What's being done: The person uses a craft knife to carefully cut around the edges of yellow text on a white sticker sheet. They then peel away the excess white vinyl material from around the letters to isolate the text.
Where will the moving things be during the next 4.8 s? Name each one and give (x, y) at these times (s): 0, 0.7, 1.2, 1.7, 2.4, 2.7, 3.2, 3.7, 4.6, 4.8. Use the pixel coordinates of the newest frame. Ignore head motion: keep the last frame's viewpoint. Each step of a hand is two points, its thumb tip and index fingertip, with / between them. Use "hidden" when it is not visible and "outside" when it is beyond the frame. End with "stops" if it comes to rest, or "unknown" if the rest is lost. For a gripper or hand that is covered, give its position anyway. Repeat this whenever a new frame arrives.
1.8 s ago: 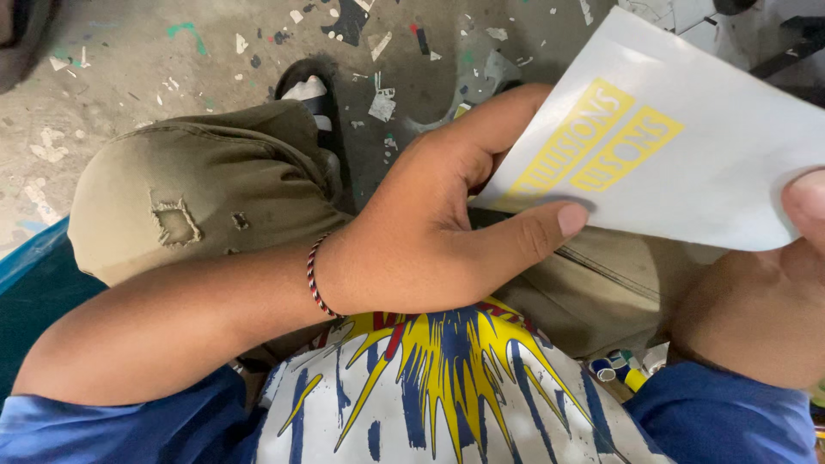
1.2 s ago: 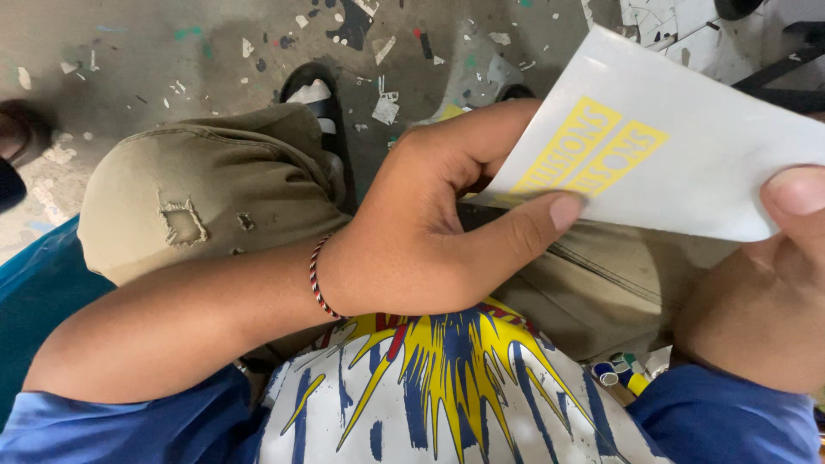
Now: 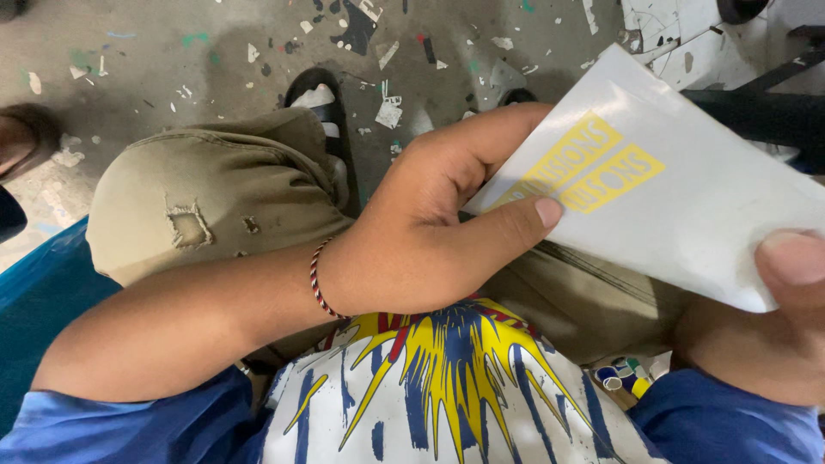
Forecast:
white sticker sheet with yellow text: (651, 180) (650, 182) (652, 178) (658, 171) (660, 194) (666, 206) (661, 212) (660, 207) (665, 198) (661, 197)
left hand: (554, 205)/(585, 144) (550, 206)/(587, 159) (553, 208)/(587, 150) (544, 200)/(583, 141) (536, 201)/(603, 116) (543, 216)/(609, 135) (538, 225)/(609, 136) (542, 222)/(607, 136) (575, 231)/(612, 146) (562, 224)/(599, 162)
right hand: (752, 251)/(743, 208) (765, 245)/(752, 192) (776, 240)/(738, 165) (774, 233)/(741, 167) (751, 242)/(744, 223) (759, 258)/(742, 240) (761, 265)/(736, 246) (770, 257)/(732, 240) (752, 242)/(744, 227) (742, 241)/(746, 232)

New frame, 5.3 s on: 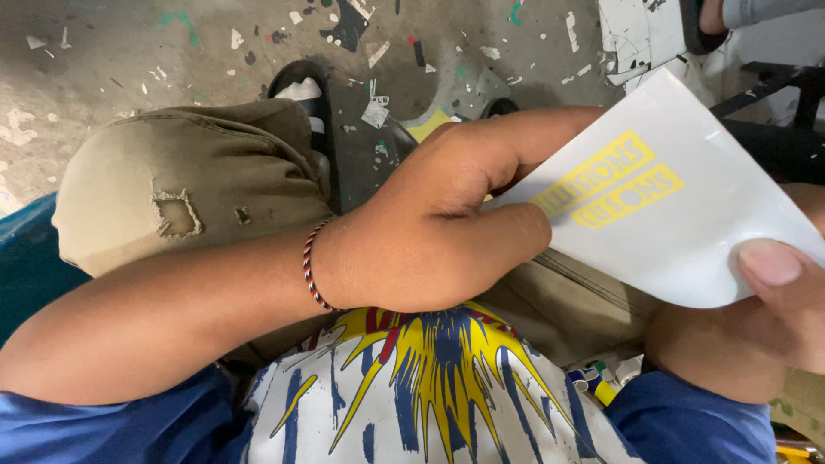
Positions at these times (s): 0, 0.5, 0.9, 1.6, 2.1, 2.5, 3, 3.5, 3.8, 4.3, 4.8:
white sticker sheet with yellow text: (660, 196) (660, 205) (662, 205) (639, 242) (592, 241) (582, 240) (584, 239) stops
yellow-handled craft knife: hidden hidden hidden (783, 239) (663, 270) (645, 282) (630, 284) (643, 285) stops
left hand: (533, 221)/(619, 140) (539, 214)/(617, 138) (540, 218)/(618, 136) (590, 193)/(626, 180) (569, 212)/(593, 207) (562, 221)/(571, 224) (563, 220)/(564, 233) (571, 219)/(548, 239) (570, 218)/(544, 233) (573, 222)/(542, 239) (573, 224)/(537, 239)
right hand: (754, 251)/(716, 204) (736, 253)/(694, 229) (748, 260)/(708, 266) (709, 272)/(724, 236) (621, 285)/(612, 256) (605, 291)/(594, 262) (602, 289)/(577, 266) (614, 290)/(588, 266) (615, 291)/(591, 266) (611, 292)/(584, 269) (616, 298)/(584, 271)

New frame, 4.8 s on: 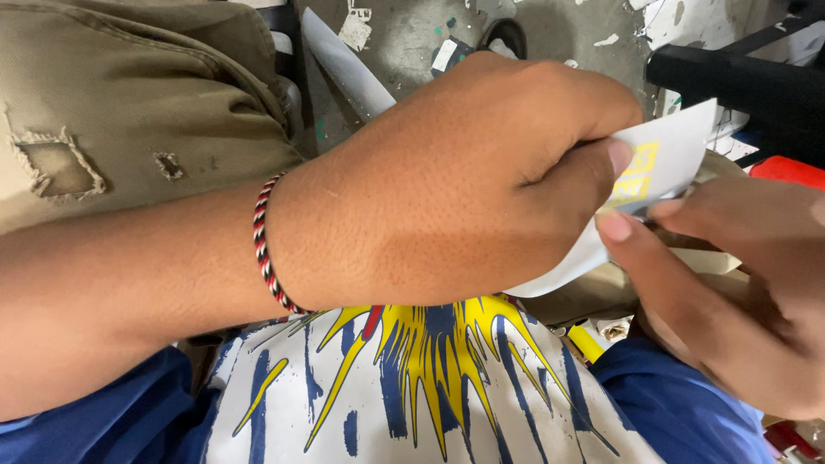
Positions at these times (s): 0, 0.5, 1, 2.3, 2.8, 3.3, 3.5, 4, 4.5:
white sticker sheet with yellow text: (638, 174) (638, 173) (639, 174) (616, 220) (614, 214) (616, 210) (618, 209) (620, 211) (606, 213)
yellow-handled craft knife: (677, 238) (677, 235) (670, 232) (619, 242) (610, 235) hidden hidden hidden (604, 237)
left hand: (619, 156)/(562, 179) (617, 153)/(560, 176) (618, 160)/(568, 187) (559, 184)/(646, 185) (576, 187)/(645, 198) (559, 204)/(632, 215) (580, 211)/(646, 214) (599, 221)/(649, 213) (589, 225)/(647, 211)
right hand: (637, 253)/(608, 221) (644, 243)/(618, 221) (616, 249)/(597, 220) (637, 292)/(626, 245) (643, 269)/(617, 235) (645, 262)/(618, 242) (645, 257)/(623, 240) (641, 258)/(626, 237) (632, 250)/(613, 235)

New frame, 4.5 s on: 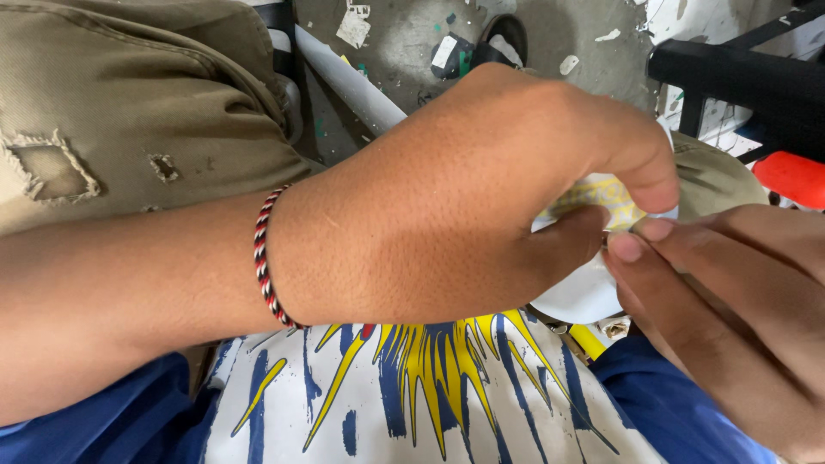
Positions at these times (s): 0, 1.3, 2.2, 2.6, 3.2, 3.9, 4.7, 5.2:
white sticker sheet with yellow text: (611, 217) (624, 230) (643, 226) (649, 232) (664, 142) (661, 113) (621, 149) (616, 149)
yellow-handled craft knife: (608, 240) (683, 244) (791, 187) (784, 213) outside (791, 184) (757, 259) (733, 302)
left hand: (593, 228)/(654, 215) (589, 228)/(639, 206) (607, 178)/(681, 177) (634, 225)/(669, 193) (593, 146)/outside (647, 111)/(710, 9) (632, 152)/(732, 63) (630, 139)/(708, 82)
right hand: (637, 252)/(617, 238) (681, 270)/(708, 216) outside/(762, 176) outside/(777, 164) (764, 181)/(748, 152) (729, 183)/(774, 135) (604, 205)/(666, 182) (607, 259)/(648, 241)

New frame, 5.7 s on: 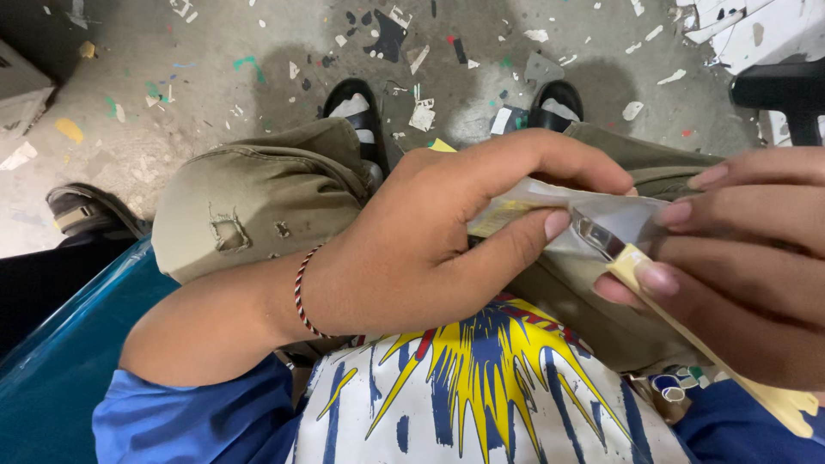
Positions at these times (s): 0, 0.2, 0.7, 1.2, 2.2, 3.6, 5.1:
white sticker sheet with yellow text: (580, 219) (577, 215) (569, 216) (576, 217) (567, 223) (571, 226) (567, 237)
yellow-handled craft knife: (690, 325) (687, 323) (678, 320) (677, 321) (673, 321) (677, 328) (696, 302)
left hand: (556, 221)/(604, 187) (551, 222)/(599, 190) (555, 222)/(594, 188) (554, 225)/(604, 190) (550, 224)/(593, 194) (547, 227)/(590, 198) (550, 231)/(598, 175)
right hand: (619, 292)/(635, 290) (623, 292)/(638, 292) (620, 290)/(626, 289) (626, 302)/(629, 295) (626, 307)/(632, 301) (623, 317)/(637, 312) (620, 283)/(661, 266)

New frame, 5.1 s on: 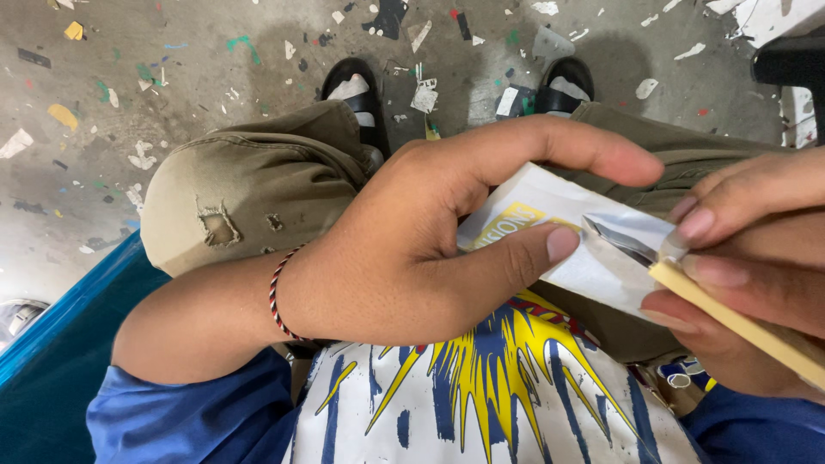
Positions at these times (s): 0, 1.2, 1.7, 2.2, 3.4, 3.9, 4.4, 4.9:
white sticker sheet with yellow text: (583, 238) (583, 237) (583, 241) (585, 241) (636, 214) (622, 212) stops
yellow-handled craft knife: (722, 309) (719, 309) (720, 314) (721, 319) (700, 343) (668, 351) stops
left hand: (566, 240)/(625, 178) (565, 232)/(626, 172) (565, 236)/(629, 171) (564, 237)/(629, 171) (580, 226)/(610, 180) (570, 240)/(584, 197) stops
right hand: (638, 284)/(685, 269) (644, 283)/(677, 259) (656, 296)/(680, 270) (667, 305)/(682, 279) (684, 314)/(658, 278) (619, 273)/(646, 294) (608, 273)/(636, 286) (606, 275)/(637, 293)

